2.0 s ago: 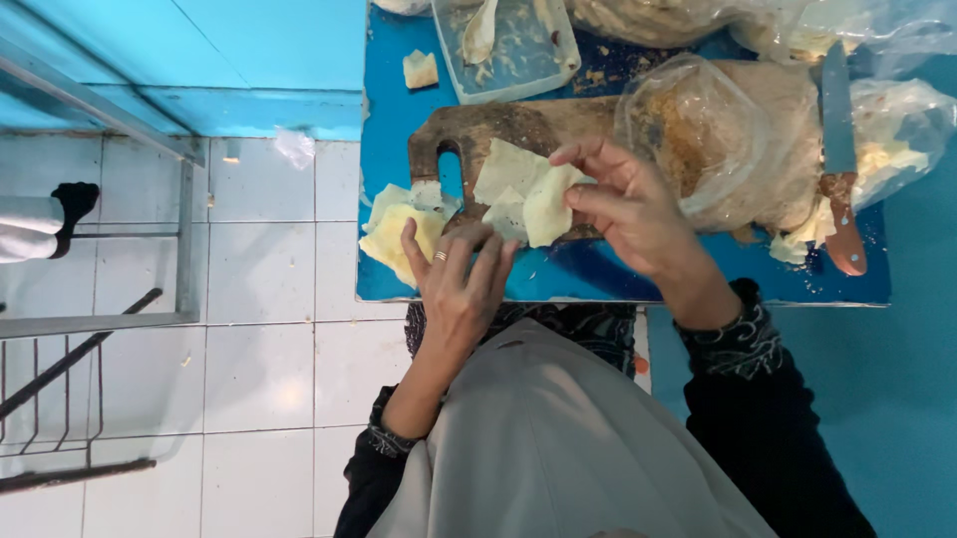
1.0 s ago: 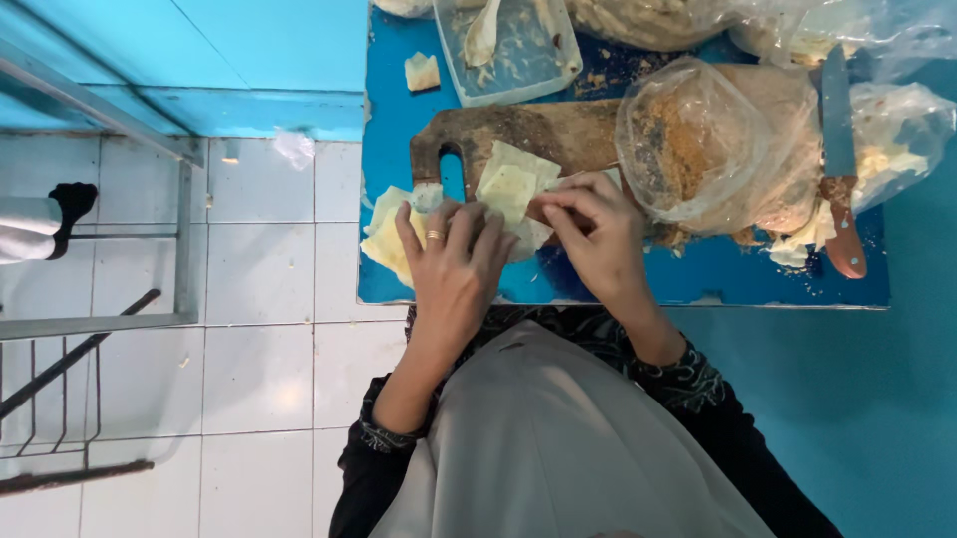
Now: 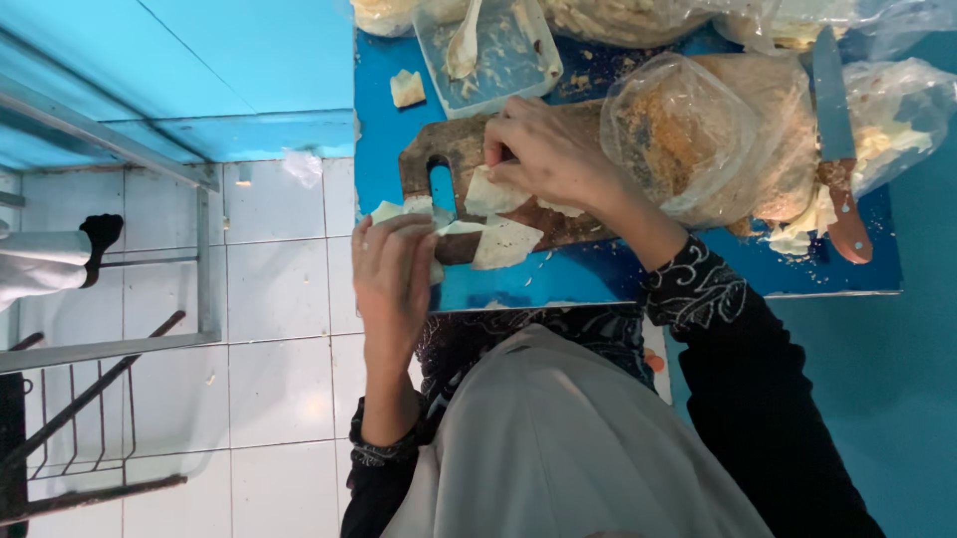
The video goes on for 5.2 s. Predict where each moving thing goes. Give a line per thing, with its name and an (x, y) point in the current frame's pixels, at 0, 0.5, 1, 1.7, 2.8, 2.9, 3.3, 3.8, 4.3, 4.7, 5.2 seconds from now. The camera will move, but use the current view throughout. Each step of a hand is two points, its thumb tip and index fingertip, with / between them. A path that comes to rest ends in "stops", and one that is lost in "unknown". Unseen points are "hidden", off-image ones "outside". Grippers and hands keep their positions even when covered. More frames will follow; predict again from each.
pale yellow pastry wrapper scrap: (456, 230) (437, 248) (499, 280) (498, 291) stops
square pale pastry wrapper: (495, 191) (503, 183) (503, 183) (503, 183) (506, 178) (507, 177) (504, 179) (494, 173) (493, 170) (492, 164) (485, 160)
left hand: (431, 237)/(429, 230) (436, 273)/(436, 265) (487, 287)/(480, 267) (477, 210)/(459, 207) (493, 192)/(489, 175) (497, 190)/(488, 174) (492, 207)/(492, 198) (490, 199)/(483, 191) (482, 194)/(475, 180) (482, 175)/(470, 162) (473, 176)/(469, 172)
right hand: (494, 173)/(506, 159) (526, 62)/(524, 48) (677, 160)/(663, 127) (669, 157)/(676, 135) (530, 174)/(541, 162) (530, 173)/(540, 160) (524, 171)/(525, 160) (512, 190)/(511, 173) (514, 195)/(510, 178) (500, 172)/(503, 155) (501, 171)/(506, 158)

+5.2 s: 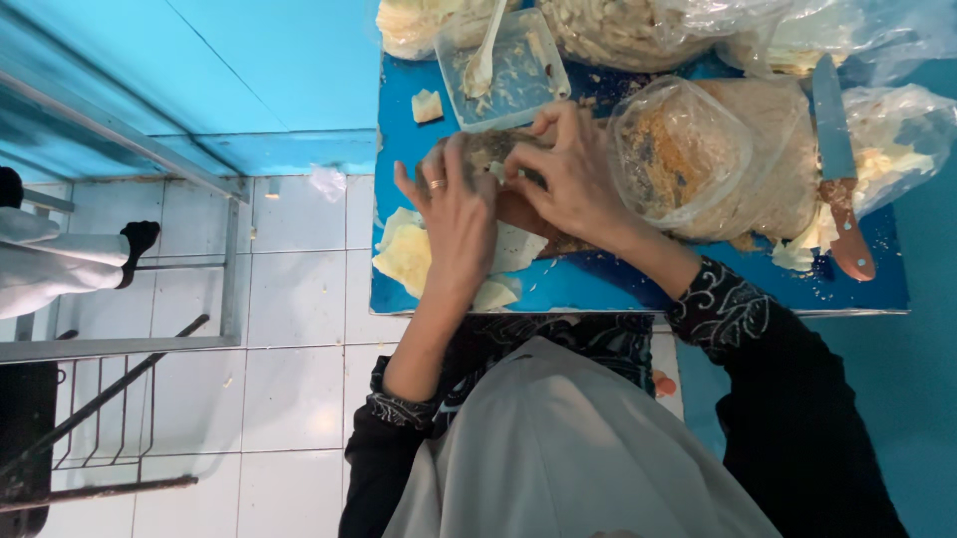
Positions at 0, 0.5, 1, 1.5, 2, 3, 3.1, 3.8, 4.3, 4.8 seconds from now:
square pale pastry wrapper: (496, 172) (491, 167) (502, 194) (592, 140) hidden hidden hidden hidden hidden hidden
speckled pale pastry wrapper: (516, 247) (516, 247) (516, 247) (516, 247) (517, 247) (519, 219) (518, 219) (522, 218) (524, 217) (512, 213)
left hand: (485, 188)/(481, 183) (437, 214)/(408, 184) (447, 224)/(428, 200) (457, 235)/(444, 213) (496, 247)/(483, 228) (495, 234)/(478, 223) (494, 236)/(478, 224) (501, 234)/(494, 228) (512, 229)/(510, 211) (505, 233)/(500, 229)
right hand: (512, 183)/(516, 171) (483, 134)/(506, 127) (506, 194)/(517, 182) (611, 163)/(598, 139) (655, 114)/(666, 92) (677, 169)/(682, 152) (650, 171)/(662, 156) (557, 223)/(553, 212) (556, 229)/(552, 217) (531, 228)/(532, 219)

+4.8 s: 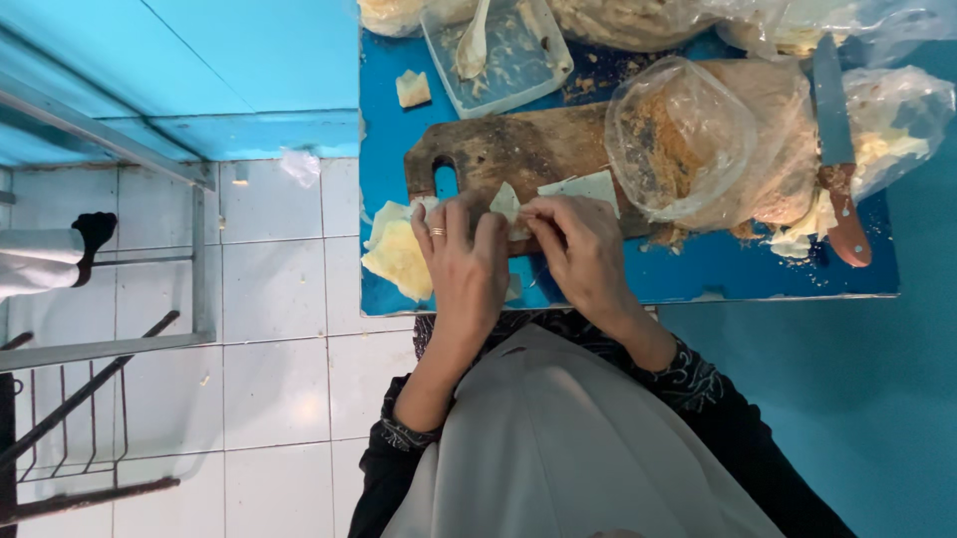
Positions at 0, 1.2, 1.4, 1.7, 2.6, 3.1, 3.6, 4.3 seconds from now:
speckled pale pastry wrapper: (507, 205) (505, 197) (503, 196) (502, 204) (494, 203) (498, 190) (498, 217) (488, 221)
left hand: (501, 227)/(496, 222) (494, 223)/(486, 219) (494, 221)/(488, 218) (494, 224)/(487, 214) (476, 204)/(464, 168) (435, 217)/(420, 186) (507, 237)/(491, 215) (489, 232)/(486, 216)
right hand: (528, 220)/(529, 211) (516, 222)/(516, 210) (512, 213)/(519, 201) (512, 220)/(517, 207) (508, 198)/(513, 188) (493, 171)/(514, 157) (519, 226)/(512, 225) (832, 206)/(854, 190)

